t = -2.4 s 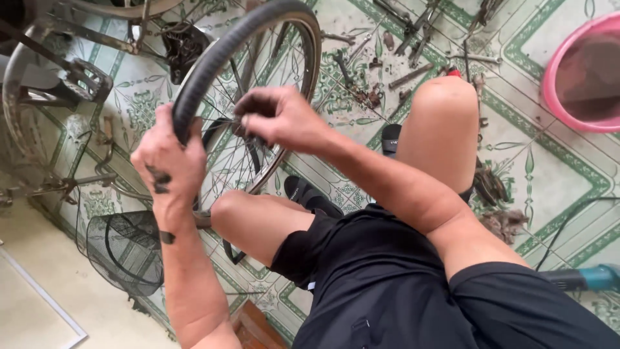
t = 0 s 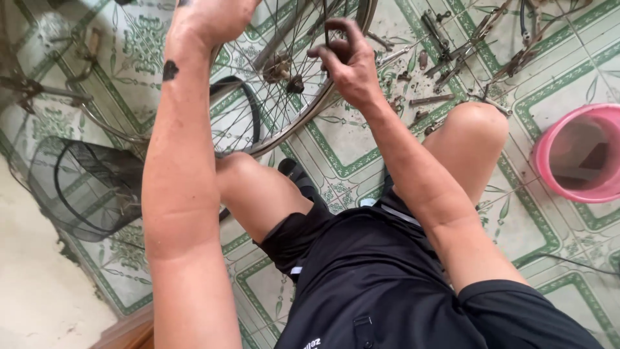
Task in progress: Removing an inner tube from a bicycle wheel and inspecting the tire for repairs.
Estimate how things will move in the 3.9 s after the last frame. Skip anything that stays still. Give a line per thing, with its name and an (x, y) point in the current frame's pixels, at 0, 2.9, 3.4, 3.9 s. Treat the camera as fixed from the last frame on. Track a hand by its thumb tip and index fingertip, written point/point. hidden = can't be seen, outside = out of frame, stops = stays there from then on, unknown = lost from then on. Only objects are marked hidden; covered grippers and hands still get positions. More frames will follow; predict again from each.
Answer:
spoked bicycle wheel with black tire: (281, 70) (269, 73) (266, 87) (263, 94)
left hand: outside (245, 42)/(240, 38) (256, 48)/(242, 43) (266, 81)/(253, 48)

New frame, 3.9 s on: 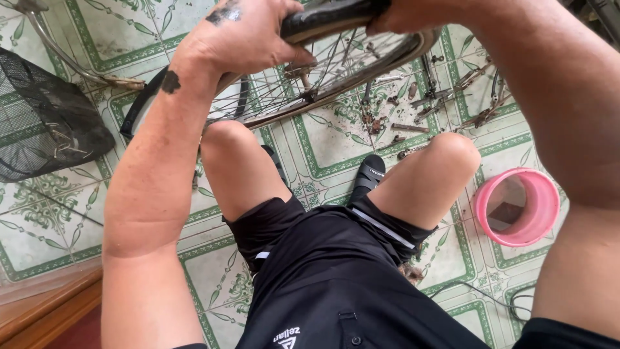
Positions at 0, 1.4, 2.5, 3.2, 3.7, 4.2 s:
spoked bicycle wheel with black tire: (300, 68) (297, 76) (302, 73) (310, 70) (310, 74) (315, 69)
thin dark metal prying tool: hidden (343, 25) (358, 37) (340, 36) (323, 36) hidden
left hand: (310, 55)/(305, 16) (256, 68)/(246, 22) (282, 50)/(292, 13) (256, 50)/(256, 15) (283, 61)/(290, 28) (284, 24)/outside

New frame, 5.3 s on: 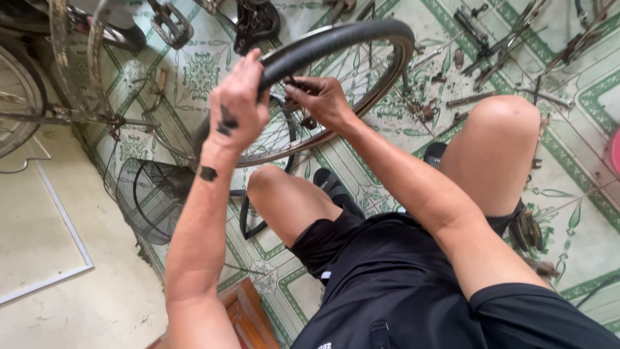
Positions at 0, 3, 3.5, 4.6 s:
spoked bicycle wheel with black tire: (302, 105) (287, 91) (286, 99) (288, 93)
thin dark metal prying tool: (298, 85) hidden (315, 89) (276, 90)
left hand: (263, 85)/(258, 61) (222, 86)/(223, 90) (230, 93)/(218, 82) (237, 88)/(233, 82)
right hand: (289, 89)/(285, 82) (341, 65)/(338, 67) (309, 82)/(305, 84) (283, 100)/(275, 91)

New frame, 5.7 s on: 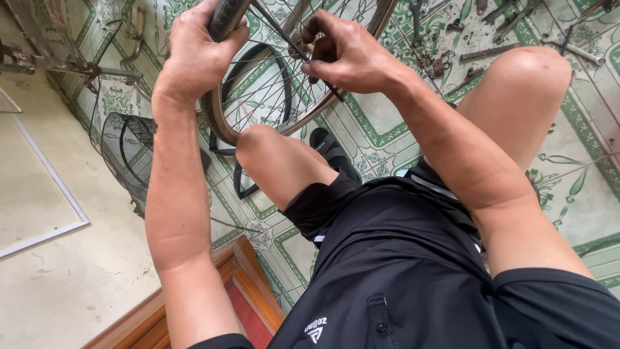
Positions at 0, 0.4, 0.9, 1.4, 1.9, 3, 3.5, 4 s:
spoked bicycle wheel with black tire: (300, 44) (311, 47) (308, 50) (304, 50) (296, 48) (308, 55) stops
thin dark metal prying tool: (298, 51) (290, 53) (278, 56) (373, 70) (373, 48) (318, 24) (331, 35) hidden
left hand: (244, 32)/(240, 16) (254, 41)/(254, 4) (248, 48)/(245, 10) (238, 56)/(234, 16) outside outside outside outside
right hand: (308, 66)/(310, 39) outside/(245, 18) (295, 86)/(293, 72) (358, 82)/(340, 49) (375, 64)/(366, 54) (321, 38)/(316, 30) (333, 36)/(324, 17) outside

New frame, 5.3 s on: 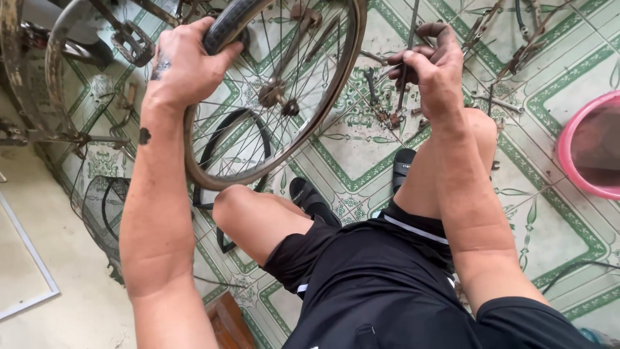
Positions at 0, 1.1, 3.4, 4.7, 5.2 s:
spoked bicycle wheel with black tire: (275, 95) (277, 85) (276, 110) (359, 79) (361, 83)
thin dark metal prying tool: (408, 53) (390, 70) hidden hidden hidden
left hand: (239, 46)/(225, 36) (239, 55)/(237, 66) unknown
right hand: (411, 53)/(419, 28) (389, 56)/(384, 50) (337, 90)/(354, 68) (448, 2)/(452, 17) (470, 86)/(472, 98)

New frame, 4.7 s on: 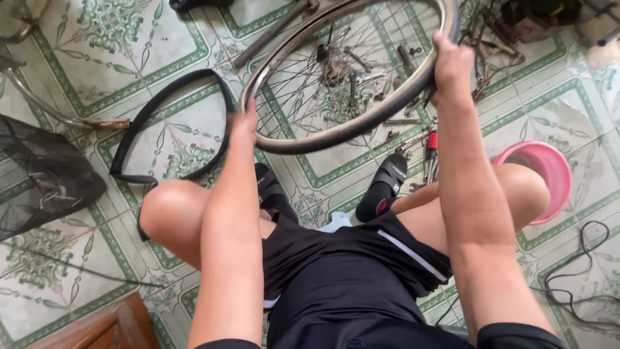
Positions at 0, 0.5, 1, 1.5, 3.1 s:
spoked bicycle wheel with black tire: (339, 70) (340, 74) (345, 76) (332, 51) (318, 31)
left hand: (251, 97)/(234, 112) (253, 70)/(253, 74) (249, 66)/(246, 69) outside (271, 44)/(256, 3)
right hand: (439, 28)/(436, 43) (424, 107)/(421, 118) (433, 97)/(427, 107) (450, 60)/(439, 73) (410, 38)/(411, 28)

